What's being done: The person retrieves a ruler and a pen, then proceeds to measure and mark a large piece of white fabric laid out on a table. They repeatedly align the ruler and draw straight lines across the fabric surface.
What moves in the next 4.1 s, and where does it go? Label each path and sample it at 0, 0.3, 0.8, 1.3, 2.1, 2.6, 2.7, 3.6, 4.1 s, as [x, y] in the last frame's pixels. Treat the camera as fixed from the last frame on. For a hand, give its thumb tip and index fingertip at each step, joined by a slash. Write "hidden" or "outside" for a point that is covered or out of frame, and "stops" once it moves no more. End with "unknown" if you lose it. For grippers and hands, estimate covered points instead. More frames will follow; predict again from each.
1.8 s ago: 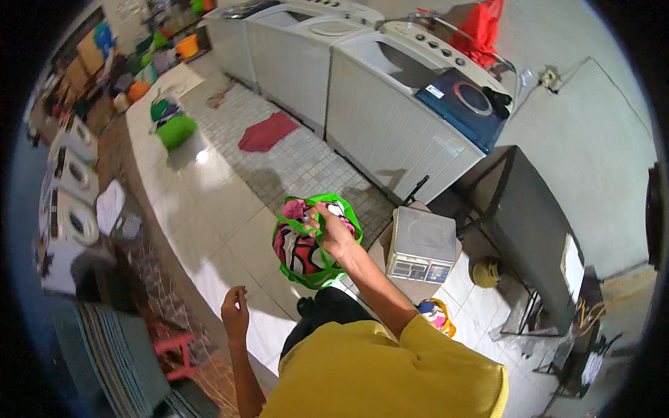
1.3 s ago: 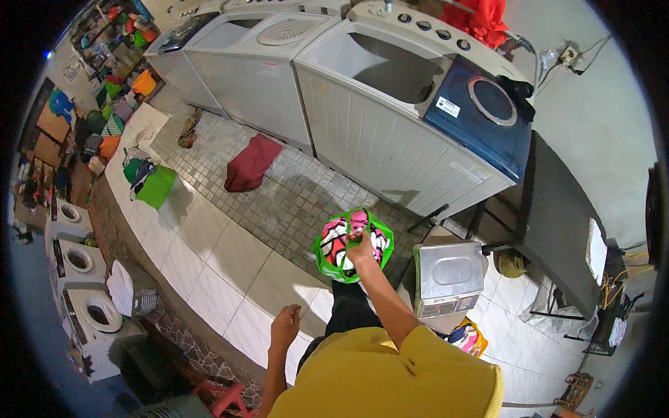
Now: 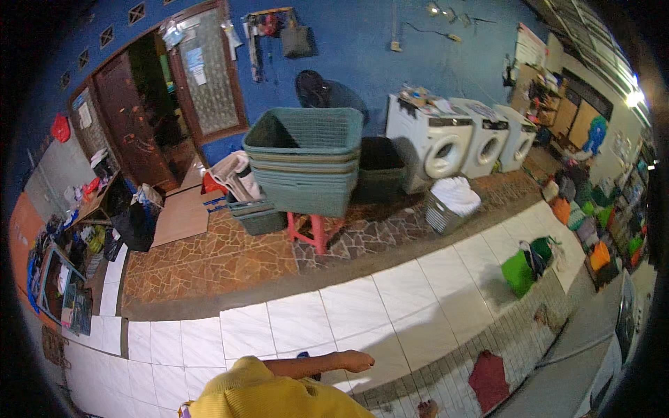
long metal ruler: hidden hidden hidden [231, 45] [231, 45] [231, 45] [231, 45] [234, 39] [214, 98]
left hand: [369, 369]/[369, 366] [298, 321]/[298, 317] [273, 279]/[273, 279] [215, 252]/[215, 256] [187, 192]/[187, 195] [203, 161]/[203, 164] [204, 155]/[205, 158] [216, 142]/[217, 145] [214, 108]/[223, 108]
right hand: [432, 396]/[428, 398] [355, 320]/[354, 322] [305, 271]/[306, 275] [219, 193]/[219, 197] [225, 97]/[226, 99] [233, 72]/[236, 71] [234, 68]/[237, 66] [236, 48]/[240, 44] [213, 119]/[214, 121]

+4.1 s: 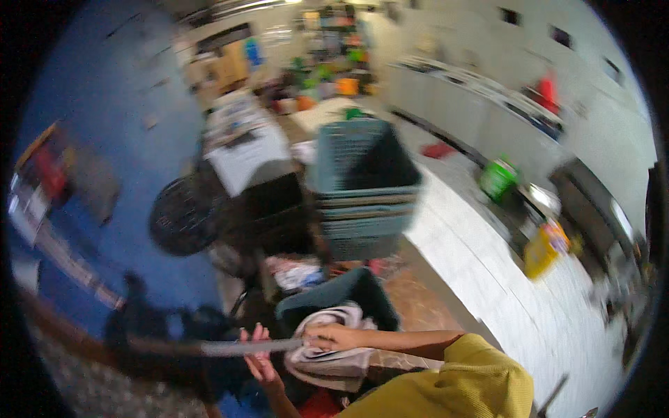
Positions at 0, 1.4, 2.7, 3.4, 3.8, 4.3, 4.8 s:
long metal ruler: [230, 347] [598, 233] [623, 205] [613, 212] stops
black pen: hidden [629, 238] [629, 238] [635, 241] [634, 242] [634, 241] [632, 217]
left hand: [259, 357]/[249, 333] [593, 250]/[593, 252] [619, 208]/[619, 211] [611, 215]/[611, 217] [610, 217]/[609, 219] [610, 218]/[608, 217] [627, 218]/[626, 220]
right hand: [309, 345]/[308, 345] [598, 280]/[594, 281] [624, 246]/[624, 247] [631, 247]/[631, 248] [630, 248]/[631, 250] [631, 248]/[631, 250] [627, 223]/[628, 223]

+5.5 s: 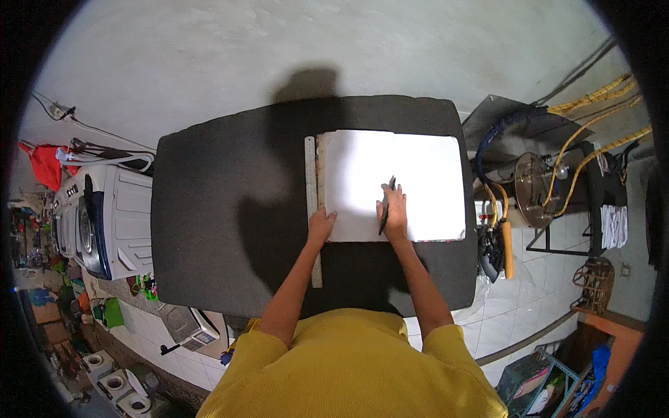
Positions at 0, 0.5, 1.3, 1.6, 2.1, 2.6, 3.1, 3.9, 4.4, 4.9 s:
long metal ruler: [313, 209] [313, 209] [313, 209] [313, 209] [313, 209] [301, 220] [330, 187] [331, 193] [334, 193] [338, 191]
black pen: [387, 205] [359, 163] [337, 200] [331, 238] [366, 246] [353, 221] [355, 229] [342, 249] [334, 267] [342, 262]
left hand: [336, 212]/[330, 213] [336, 194]/[334, 194] [329, 147]/[321, 140] [384, 163]/[390, 148] [366, 164]/[360, 143] [308, 201]/[290, 187] [330, 171]/[333, 172] [332, 190]/[338, 157] [336, 190]/[337, 156] [337, 190]/[337, 155]
right hand: [382, 201]/[388, 185] [354, 163]/[361, 148] [335, 203]/[337, 187] [330, 231]/[328, 215] [356, 245]/[357, 233] [336, 230]/[353, 210] [338, 234]/[354, 218] [332, 251]/[344, 240] [337, 254]/[342, 254] [346, 254]/[347, 255]

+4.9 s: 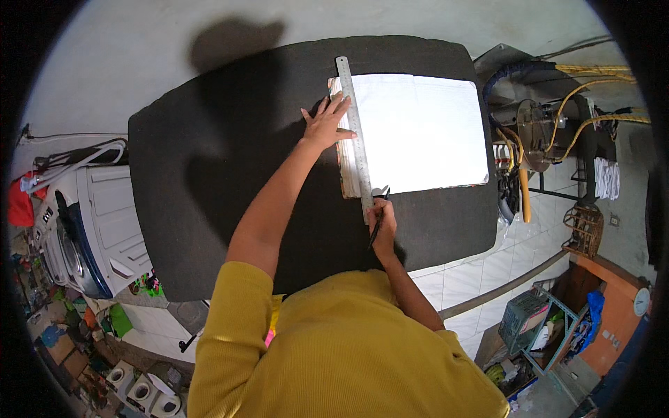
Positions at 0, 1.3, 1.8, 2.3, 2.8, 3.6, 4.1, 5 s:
black pen: [378, 219] [399, 211] [397, 109] [379, 85] [370, 93] [389, 214] [360, 199] [388, 195]
right hand: [373, 209]/[376, 209] [385, 188]/[382, 183] [373, 97]/[374, 96] [357, 80]/[360, 83] [355, 88]/[360, 88] [371, 210]/[375, 211] [359, 209]/[364, 208] [379, 207]/[379, 209]

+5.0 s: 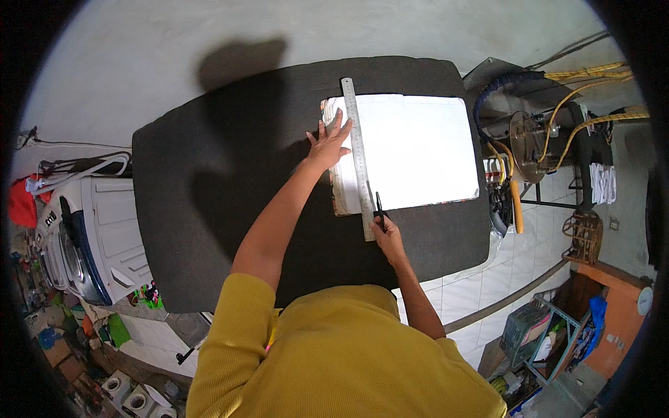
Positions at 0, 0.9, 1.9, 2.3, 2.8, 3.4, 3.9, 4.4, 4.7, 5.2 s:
black pen: [380, 212] [375, 212] [385, 132] [379, 115] [373, 113] [375, 167] [384, 233] [379, 207] [389, 206] [386, 207]
left hand: [347, 151]/[352, 122] [345, 151]/[350, 123] [354, 163]/[347, 123] [353, 162]/[346, 124] [351, 160]/[346, 123] [353, 161]/[347, 123] [354, 160]/[346, 121] [364, 155]/[356, 117] stops
right hand: [372, 224]/[373, 226] [366, 225]/[368, 228] [373, 115]/[372, 117] [363, 106]/[365, 108] [359, 104]/[362, 107] [364, 160]/[369, 158] [375, 228]/[378, 230] [370, 216]/[371, 210] [379, 215]/[378, 213] [377, 216]/[376, 218]

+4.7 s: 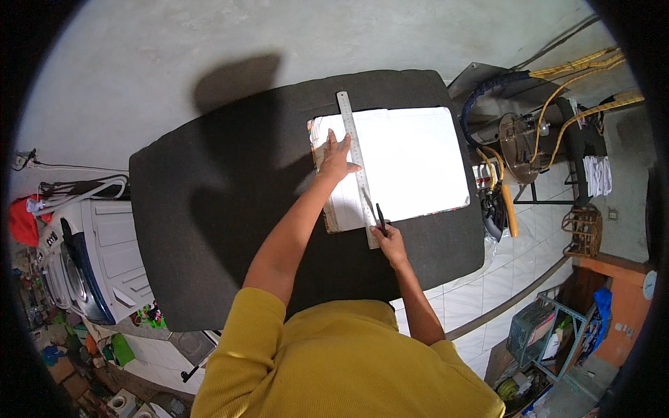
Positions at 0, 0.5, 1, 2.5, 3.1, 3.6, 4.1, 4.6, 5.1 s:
black pen: [382, 220] [379, 221] [376, 222] [372, 136] [388, 227] [370, 220] [387, 219] stops
right hand: [373, 229]/[372, 228] [371, 230]/[370, 232] [375, 225]/[376, 228] [356, 130]/[362, 133] [373, 219]/[379, 220] [365, 230]/[371, 233] [380, 226]/[379, 226] stops

